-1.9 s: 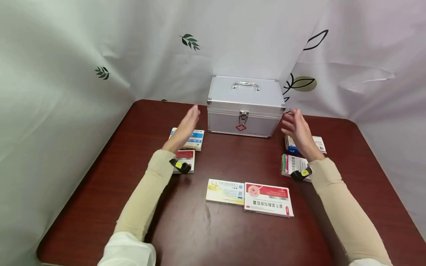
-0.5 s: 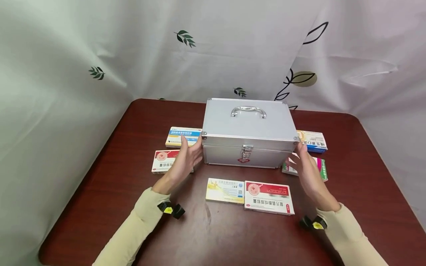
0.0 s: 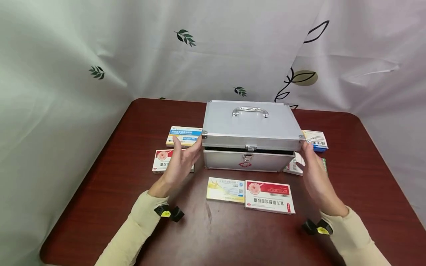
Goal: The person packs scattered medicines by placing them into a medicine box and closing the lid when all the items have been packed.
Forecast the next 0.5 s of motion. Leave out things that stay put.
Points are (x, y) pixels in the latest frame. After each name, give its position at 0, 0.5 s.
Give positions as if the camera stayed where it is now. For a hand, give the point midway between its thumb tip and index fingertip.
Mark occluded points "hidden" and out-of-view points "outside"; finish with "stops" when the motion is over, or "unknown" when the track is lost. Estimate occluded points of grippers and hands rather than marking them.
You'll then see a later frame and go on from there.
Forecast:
left hand: (186, 137) (183, 96)
right hand: (304, 140) (314, 94)

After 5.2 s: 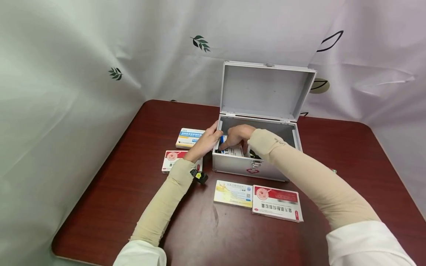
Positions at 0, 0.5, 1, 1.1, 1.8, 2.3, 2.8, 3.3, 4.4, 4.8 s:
white, pink and green medicine box: (317, 176) (317, 176) (317, 176) (317, 176) (317, 176) (317, 176) (319, 177) (329, 166) (292, 137) (277, 145)
right hand: (223, 148) (221, 150) (224, 142) (230, 135) (287, 128) (306, 160) (304, 171) (314, 159) (283, 131) (266, 140)

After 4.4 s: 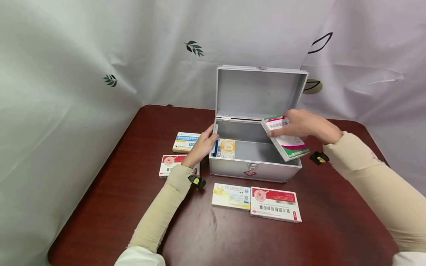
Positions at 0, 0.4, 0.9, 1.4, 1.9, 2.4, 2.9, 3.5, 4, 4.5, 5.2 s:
white, pink and green medicine box: (285, 137) (271, 147) (260, 149) (253, 151) (247, 152) stops
right hand: (277, 132) (261, 141) (250, 144) (244, 147) (238, 150) (241, 156) (245, 147) (259, 149) (255, 201) (261, 207) (260, 200)

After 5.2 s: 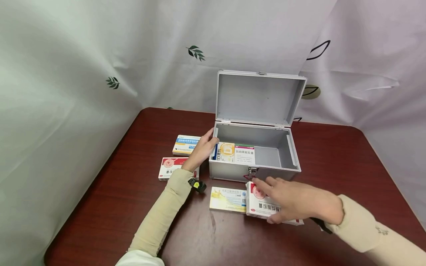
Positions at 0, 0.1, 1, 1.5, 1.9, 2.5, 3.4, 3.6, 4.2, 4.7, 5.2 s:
red and white medicine box: (274, 203) (274, 201) (270, 150) (270, 156) (268, 157) stops
right hand: (260, 202) (258, 199) (261, 147) (260, 150) (258, 151) (258, 161) (256, 162) (258, 156) (254, 152) (258, 132) (291, 138)

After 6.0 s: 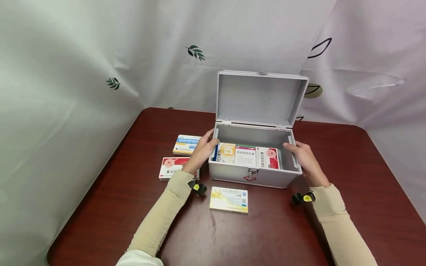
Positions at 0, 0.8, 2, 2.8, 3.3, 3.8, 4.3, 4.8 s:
yellow and white medicine box: (229, 200) (229, 200) (230, 200) (243, 174) (242, 146) (237, 152) (228, 158) (226, 159)
left hand: (213, 134) (213, 133) (227, 206) (242, 177) (251, 139) (241, 146) (233, 157) (229, 160)

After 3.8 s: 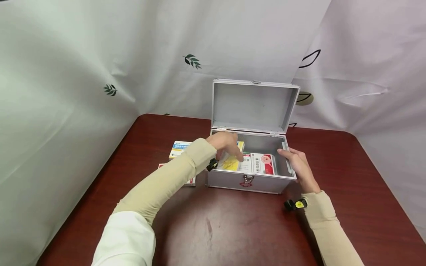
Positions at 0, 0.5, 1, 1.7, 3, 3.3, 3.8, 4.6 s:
yellow and white medicine box: (232, 157) (224, 163) (221, 164) (221, 160) stops
white and light blue medicine box: (182, 149) (182, 149) (182, 149) (182, 149) (188, 151) (188, 151) (185, 151) (201, 136)
left hand: (237, 151) (228, 162) (224, 165) (237, 153) (188, 153) (188, 150) (186, 149) (204, 129)

